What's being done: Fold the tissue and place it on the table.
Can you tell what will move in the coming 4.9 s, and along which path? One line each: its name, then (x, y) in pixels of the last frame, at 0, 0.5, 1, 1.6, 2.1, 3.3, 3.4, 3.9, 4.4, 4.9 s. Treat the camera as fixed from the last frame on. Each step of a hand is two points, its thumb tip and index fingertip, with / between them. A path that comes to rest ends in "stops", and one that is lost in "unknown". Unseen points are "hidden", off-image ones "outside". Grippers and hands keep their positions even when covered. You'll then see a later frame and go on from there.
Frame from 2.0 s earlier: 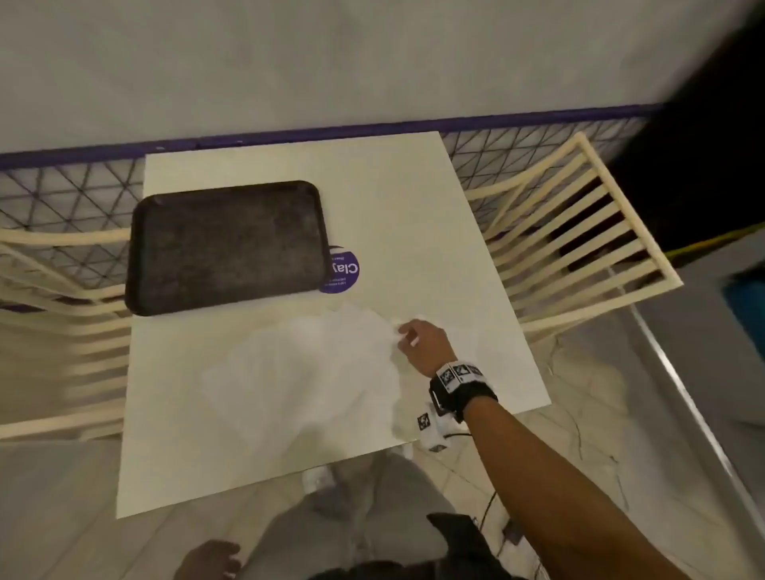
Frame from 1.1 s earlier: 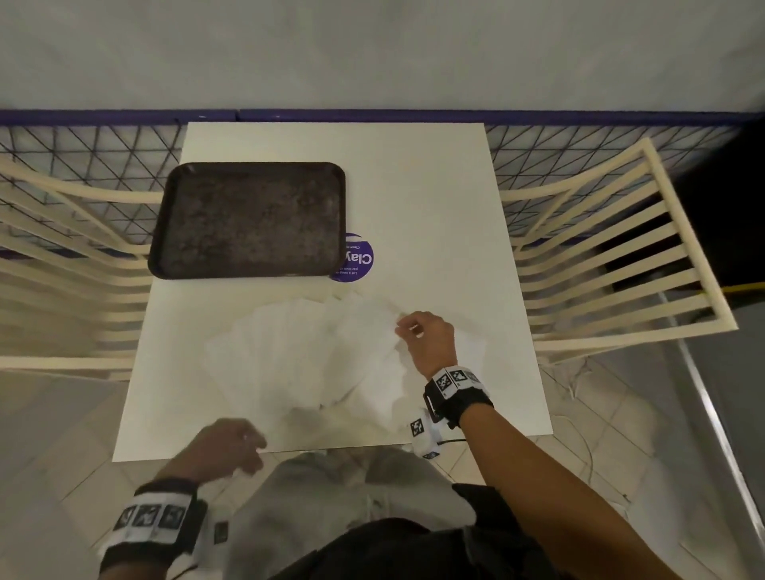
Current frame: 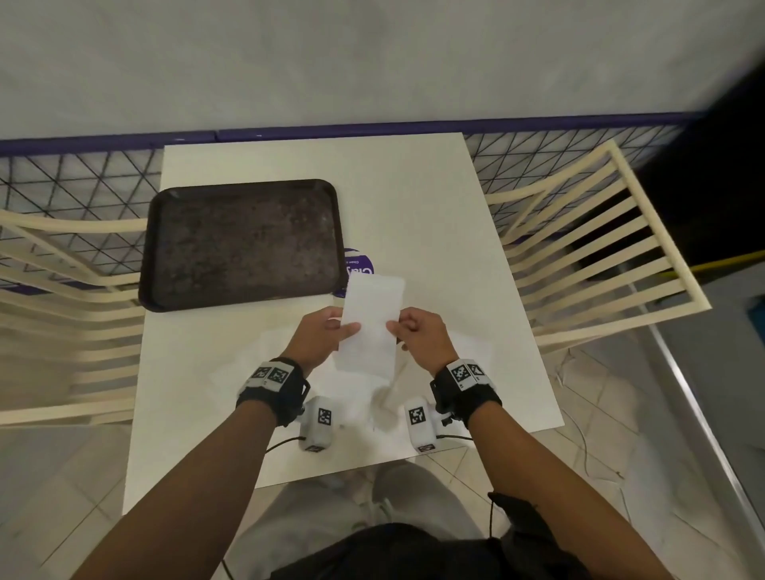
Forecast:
white paper tissue: (369, 325) (368, 338) (368, 330) (364, 333) (366, 321) (406, 275) stops
white paper tissue: hidden hidden hidden hidden hidden (378, 351) (378, 351) (375, 356) (368, 325) (365, 342)
left hand: (357, 321)/(353, 316) (354, 315)/(355, 299) (351, 312)/(352, 311) (353, 305)/(353, 305) (340, 293)/(343, 297) (364, 339)/(354, 332) (361, 343)/(354, 336) (351, 333)/(352, 334) (342, 313)/(338, 312) (355, 322)/(354, 312)
right hand: (389, 325)/(398, 332) (387, 322)/(385, 304) (390, 314)/(385, 309) (375, 306)/(373, 308) (386, 309)/(390, 307) (426, 281)/(430, 274) (420, 299)/(420, 297) (414, 343)/(413, 334) (386, 336)/(391, 327) (383, 329)/(383, 317)

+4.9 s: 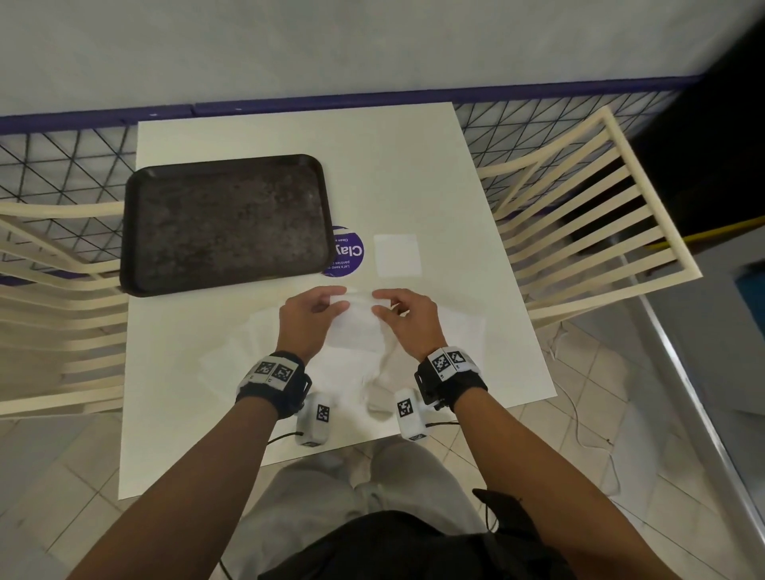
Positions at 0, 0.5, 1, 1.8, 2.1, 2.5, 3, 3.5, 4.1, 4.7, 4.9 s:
white paper tissue: (356, 321) (357, 316) (358, 314) (387, 256) (394, 248) stops
white paper tissue: hidden hidden hidden hidden (363, 329) (363, 329) (363, 338) (366, 344) (363, 305) stops
left hand: (345, 301)/(344, 290) (344, 298)/(345, 296) (332, 286)/(338, 291) (342, 279)/(343, 284) (338, 302)/(343, 303) (350, 324)/(342, 316) (340, 322)/(339, 325) (341, 331)/(343, 330) (348, 295)/(340, 273) (344, 286)/(344, 285) (343, 285)/(343, 285)
right hand: (375, 306)/(374, 295) (368, 300)/(370, 292) (383, 287)/(381, 288) (409, 253)/(410, 252) (412, 243)/(415, 242) (422, 262)/(414, 256) (404, 324)/(393, 322) (397, 336)/(401, 330) (385, 302)/(398, 278) (377, 291)/(374, 284) (374, 288)/(374, 282)

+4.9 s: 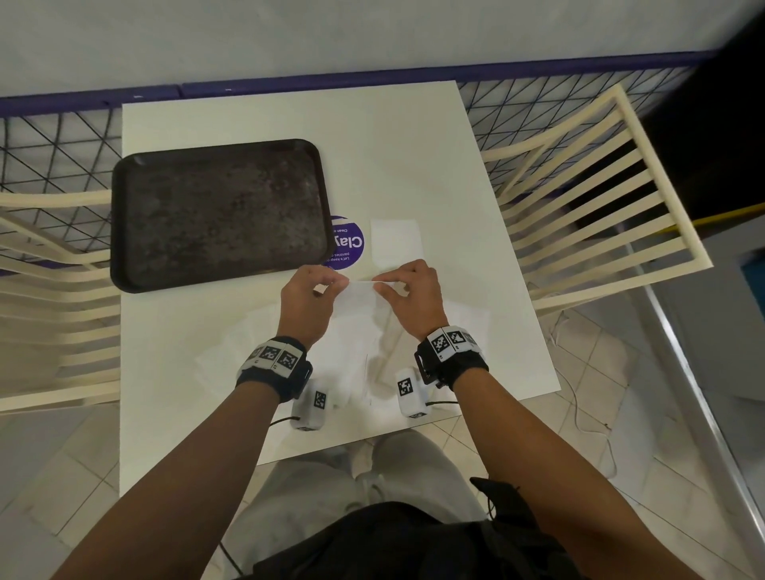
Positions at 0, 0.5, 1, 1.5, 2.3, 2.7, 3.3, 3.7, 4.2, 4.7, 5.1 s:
white paper tissue: (357, 301) (356, 306) (362, 296) (391, 247) (396, 241) stops
white paper tissue: hidden hidden hidden hidden (351, 338) (351, 338) (345, 338) (361, 337) (362, 323) (356, 323) (354, 318)
left hand: (343, 281)/(343, 281) (336, 276)/(336, 279) (338, 269)/(337, 272) (343, 271)/(344, 275) (333, 285)/(337, 289) (312, 324)/(311, 314) (309, 327)/(309, 329) (330, 302)/(333, 297) (349, 310)/(343, 287) (344, 300)/(345, 296) (347, 302)/(345, 302)
right hand: (375, 284)/(375, 277) (374, 277)/(375, 279) (377, 283)/(383, 280) (411, 250)/(414, 245) (414, 253)/(410, 249) (378, 329)/(380, 340) (370, 337)/(370, 342) (380, 328)/(391, 330) (386, 306)/(392, 300) (371, 305)/(370, 298) (360, 304)/(364, 294)

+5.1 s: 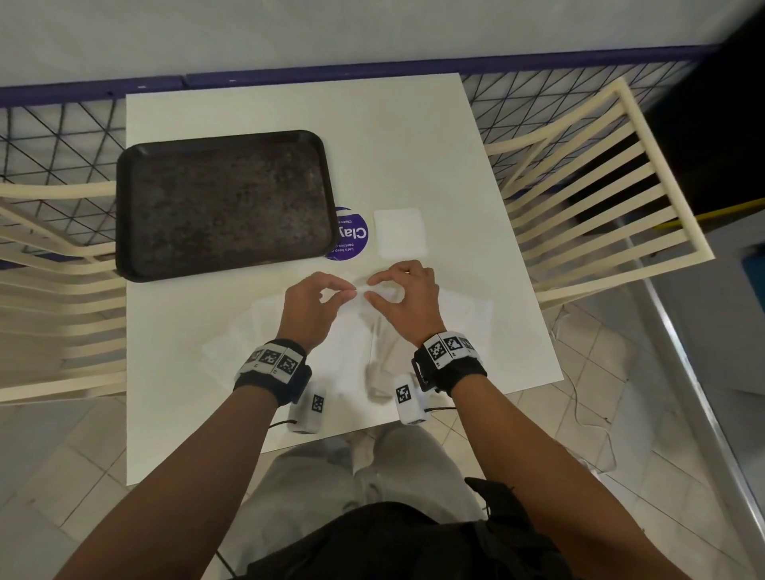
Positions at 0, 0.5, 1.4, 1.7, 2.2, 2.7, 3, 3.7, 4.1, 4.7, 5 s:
white paper tissue: (359, 309) (363, 314) (397, 236) stops
white paper tissue: hidden hidden hidden hidden hidden (432, 344) (423, 344) (414, 334) (415, 317) (407, 304) (404, 303)
left hand: (353, 291)/(351, 291) (343, 286)/(345, 287) (358, 284)/(361, 283) (357, 303)/(363, 302) (383, 307)/(385, 306) (409, 328)/(401, 331) (404, 328)/(399, 332) (395, 303)/(392, 303) (393, 291)/(396, 280) (393, 283)/(394, 282) (388, 276)/(390, 276)
right hand: (366, 293)/(369, 283) (387, 282)/(386, 282) (422, 229)/(423, 227) (415, 219)/(419, 217) (447, 264)/(437, 262) (458, 336)/(456, 336) (453, 333)/(457, 336) (450, 304)/(446, 306) (433, 302)/(435, 283) (419, 287)/(421, 281) (411, 275)/(411, 282)

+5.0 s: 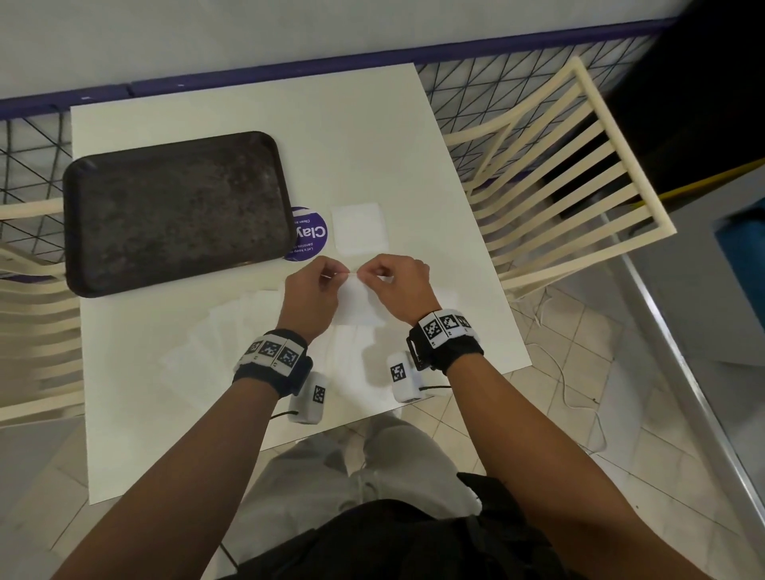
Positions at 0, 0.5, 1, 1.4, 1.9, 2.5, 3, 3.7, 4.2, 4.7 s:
white paper tissue: (357, 299) (359, 298) (358, 248) (356, 223) stops
white paper tissue: hidden hidden hidden hidden (380, 327) (374, 330) (362, 311) (356, 309) (351, 313) (349, 296)
left hand: (339, 273)/(341, 273) (331, 272)/(336, 272) (323, 264)/(322, 262) (334, 298)/(338, 298) (368, 312)/(353, 319) (355, 300)/(346, 305) (344, 288)/(334, 275) (341, 292)/(341, 290) (327, 284)/(331, 285) (321, 271)/(324, 270)
right hand: (362, 271)/(363, 278) (378, 266)/(379, 267) (383, 241)/(384, 242) (371, 214)/(375, 214) (400, 251)/(391, 248) (407, 296)/(406, 286) (377, 299)/(379, 282) (365, 291)/(367, 283) (370, 282)/(371, 285) (374, 289)/(373, 284)

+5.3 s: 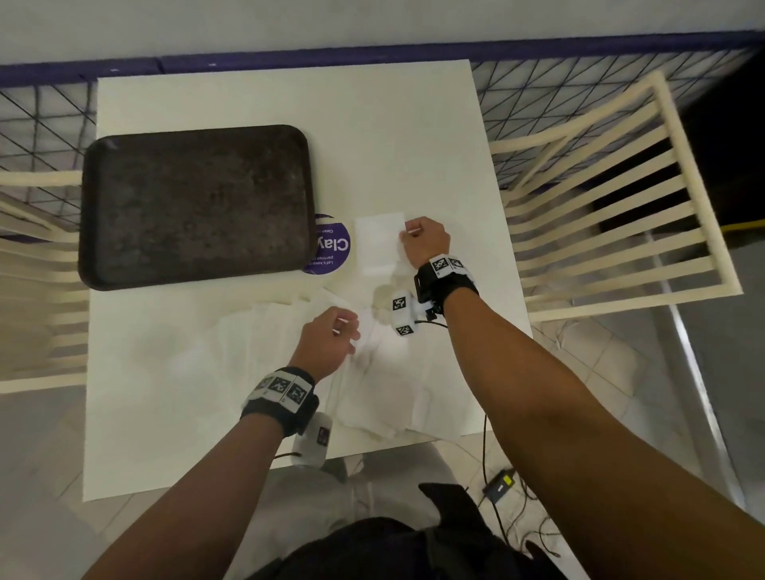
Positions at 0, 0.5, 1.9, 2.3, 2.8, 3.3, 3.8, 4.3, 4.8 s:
white paper tissue: hidden (384, 364) (395, 354) (387, 357) (380, 349) (373, 347) (372, 321) (381, 243) (381, 244)
left hand: (351, 321)/(355, 320) (361, 323)/(363, 322) (371, 331)/(365, 333) (371, 327)/(374, 322) (370, 325)/(368, 326) (347, 312)/(350, 313) (342, 291)/(344, 291) (348, 327)/(351, 328) (366, 343)/(360, 345)
right hand: (407, 233)/(405, 229) (420, 265)/(416, 260) (416, 345)/(430, 308) (412, 336)/(411, 323) (388, 330)/(393, 323) (403, 314)/(400, 317) (394, 317)/(396, 316) (406, 236)/(408, 232) (412, 252)/(413, 246)

